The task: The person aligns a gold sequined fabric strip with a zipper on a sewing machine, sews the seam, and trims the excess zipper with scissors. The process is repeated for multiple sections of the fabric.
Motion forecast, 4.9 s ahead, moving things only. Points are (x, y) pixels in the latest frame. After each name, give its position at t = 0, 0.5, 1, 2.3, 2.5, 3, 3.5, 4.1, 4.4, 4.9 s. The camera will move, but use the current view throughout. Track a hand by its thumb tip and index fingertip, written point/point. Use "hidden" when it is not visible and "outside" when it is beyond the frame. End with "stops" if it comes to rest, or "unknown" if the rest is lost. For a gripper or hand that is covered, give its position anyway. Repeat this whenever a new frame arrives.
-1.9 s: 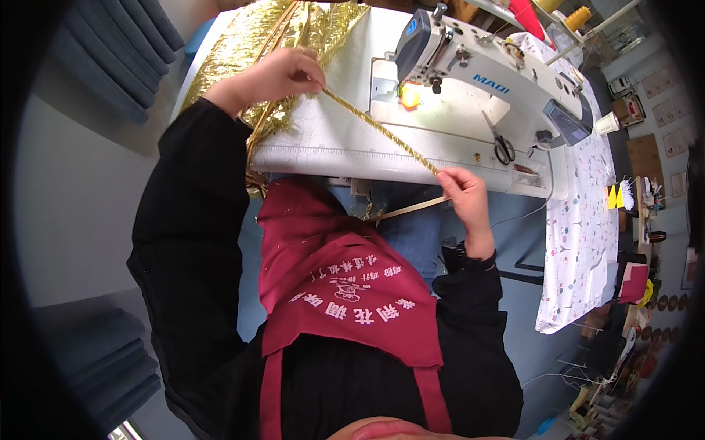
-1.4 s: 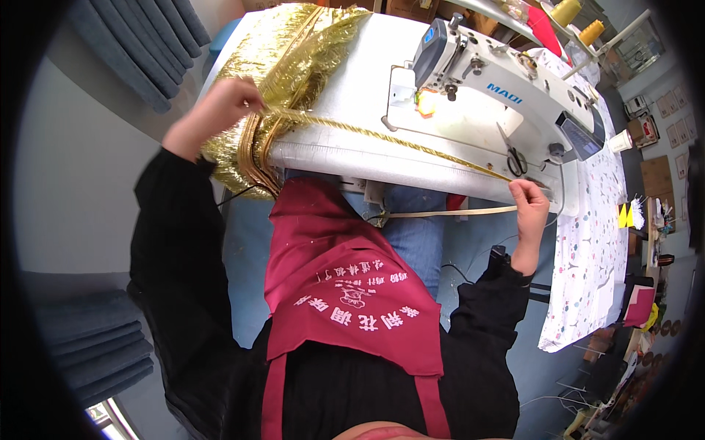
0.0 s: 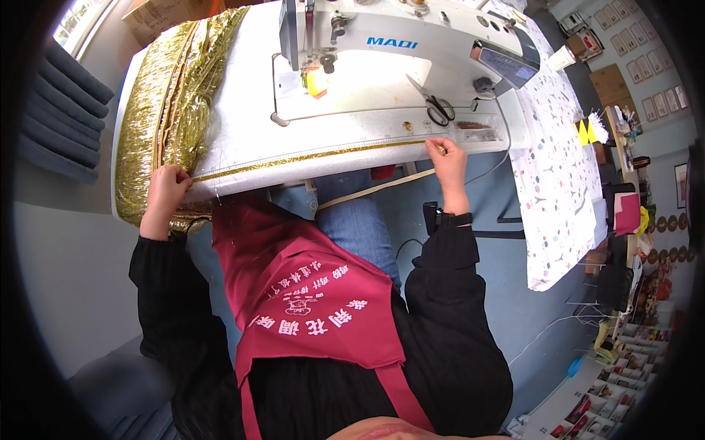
narrow gold sequined ribbon: (314, 155) (313, 155) (302, 164) (324, 178) (314, 177) (293, 168) (298, 152) (295, 163) (281, 151) (274, 163)
black-handled scissors: (434, 103) (434, 103) (434, 103) (434, 103) (430, 101) (428, 103) (345, 209) (333, 205) (337, 202) (421, 111)
left hand: (187, 182)/(184, 180) (188, 182)/(185, 180) (170, 113)/(168, 112) (322, 185)/(318, 184) (312, 179)/(311, 181) (293, 166)/(291, 171) (295, 153)/(293, 159) (304, 163)/(303, 168) (314, 169)/(312, 173) (305, 183)/(307, 185)
right hand: (428, 142)/(430, 141) (426, 143)/(428, 141) (415, 148)/(417, 146) (357, 157)/(361, 150) (433, 111)/(438, 109) (435, 113)/(443, 111) (348, 227)/(346, 230) (322, 219)/(331, 220) (323, 215)/(340, 214) (416, 125)/(432, 127)

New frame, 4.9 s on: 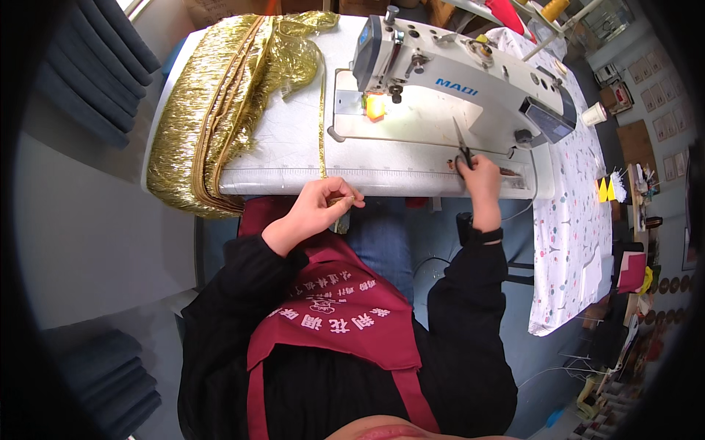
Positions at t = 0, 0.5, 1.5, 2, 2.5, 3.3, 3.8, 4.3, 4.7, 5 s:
narrow gold sequined ribbon: (325, 174) (305, 173) (301, 212) (307, 180) (312, 174) (362, 178) (359, 178) (359, 176) (357, 187) (453, 234)
left hand: (351, 199)/(352, 201) (305, 216)/(301, 216) (291, 212)/(273, 201) (259, 174)/(232, 158) (261, 171)/(220, 156) (249, 168)/(215, 154) (247, 168)/(214, 154) (249, 169)/(216, 155) (253, 169)/(221, 154) (200, 151)/(188, 142)
right hand: (456, 163)/(470, 167) (308, 154)/(313, 153) (295, 184)/(297, 216) (363, 181)/(371, 185) (387, 179)/(395, 182) (464, 185)/(464, 184) (460, 184)/(460, 182) (460, 183)/(462, 181) (468, 183)/(470, 180) (580, 260)/(577, 261)

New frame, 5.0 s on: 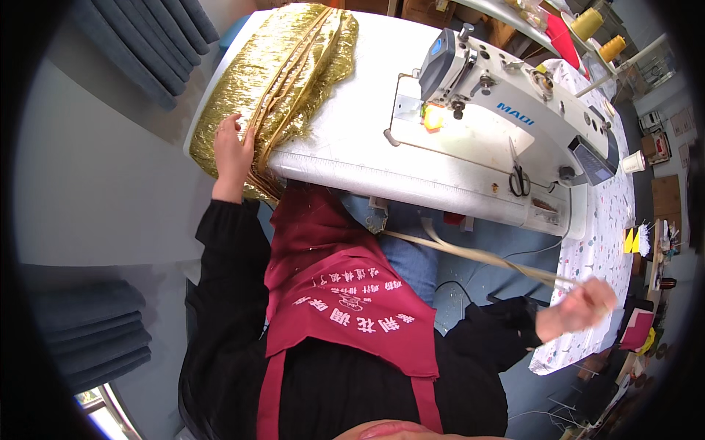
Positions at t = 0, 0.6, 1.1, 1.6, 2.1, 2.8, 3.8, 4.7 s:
narrow gold sequined ribbon: (485, 257) (478, 277) (471, 267) (459, 272) (401, 220) (391, 177) (435, 240) (440, 243)
gold fringe fabric strip: (251, 82) (252, 84) (252, 88) (334, 117) (347, 115) (359, 110) (365, 91) (361, 126)
left hand: (251, 128)/(239, 117) (245, 130)/(244, 123) (197, 47)/(206, 44) (357, 194)/(371, 194) (373, 239)/(381, 234) (358, 246)/(365, 246) (368, 154)/(378, 149) (372, 74)/(382, 72)
right hand: (596, 305)/(593, 306) (594, 308)/(592, 297) (579, 299)/(575, 291) (545, 281)/(543, 281) (393, 195)/(388, 193) (387, 173)/(382, 171) (377, 190)/(379, 185) (386, 209)/(389, 205)

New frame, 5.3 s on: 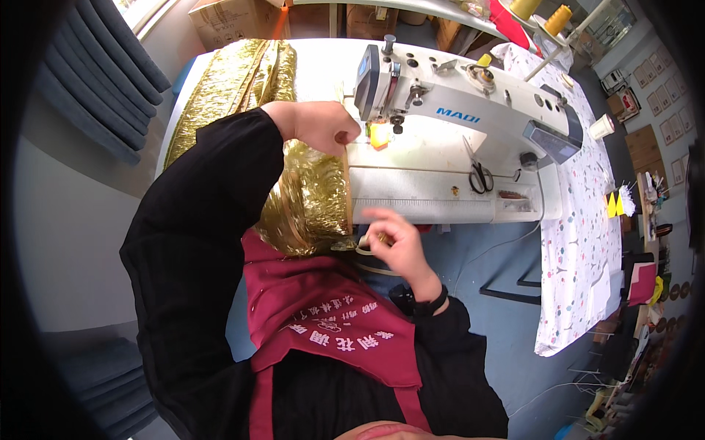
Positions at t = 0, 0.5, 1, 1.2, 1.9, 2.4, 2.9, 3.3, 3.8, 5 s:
narrow gold sequined ribbon: (366, 244) (379, 247) (384, 261) (387, 260) (360, 262) (353, 256) (347, 242) (309, 237) (297, 206) (366, 253)
gold fringe fabric strip: (314, 192) (332, 204) (333, 219) (333, 220) (342, 255) (344, 257) (337, 253) (328, 226) (267, 196) (333, 197)
left hand: (337, 149)/(336, 142) (331, 170)/(329, 165) (278, 171)/(274, 169) (277, 170)/(271, 168) (345, 222)/(351, 215) (345, 230)/(352, 220) (337, 231)/(340, 229) (271, 186)/(271, 181) (239, 61)/(248, 56) (355, 145)/(354, 141)
right hand: (368, 240)/(366, 238) (374, 211)/(370, 206) (400, 230)/(397, 228) (402, 229)/(400, 227) (352, 228)/(359, 224) (350, 228)/(363, 224) (339, 232)/(346, 212) (361, 207)/(361, 201) (336, 274)/(330, 267) (361, 178)/(364, 168)

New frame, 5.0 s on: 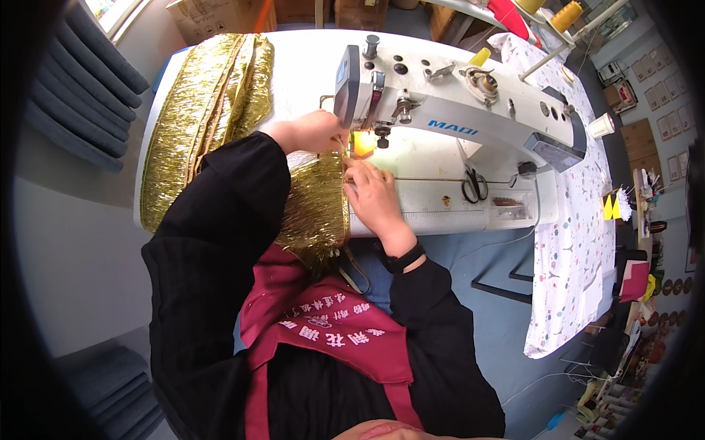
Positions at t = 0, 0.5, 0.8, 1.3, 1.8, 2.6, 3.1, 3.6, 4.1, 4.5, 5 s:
narrow gold sequined ribbon: (352, 264) (353, 263) (354, 262) (357, 263) (357, 262) (352, 202) (352, 200) (353, 203) stops
gold fringe fabric strip: (316, 207) (316, 213) (316, 217) (316, 220) (316, 221) (326, 230) stops
left hand: (338, 149)/(338, 143) (291, 27)/(283, 2) (316, 176)/(331, 158) (322, 180)/(336, 161) (324, 178)/(339, 155) (353, 183)/(342, 145) (354, 184)/(343, 146) (355, 184)/(344, 147) stops

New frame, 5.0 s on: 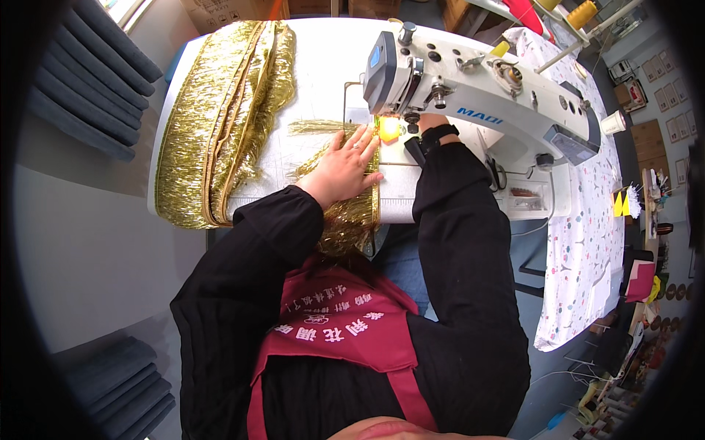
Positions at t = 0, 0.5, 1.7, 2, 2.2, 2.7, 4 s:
narrow gold sequined ribbon: (376, 195) (377, 196) (376, 200) (376, 200) (375, 200) (376, 199) (375, 222)
gold fringe fabric strip: (349, 216) (350, 216) (349, 209) (350, 208) (351, 208) (350, 205) (342, 174)
right hand: (410, 102)/(410, 97) (407, 101)/(407, 96) (389, 202)/(374, 195) (388, 200)/(374, 192) (388, 200)/(375, 192) (389, 198)/(374, 188) (368, 242)/(371, 243)

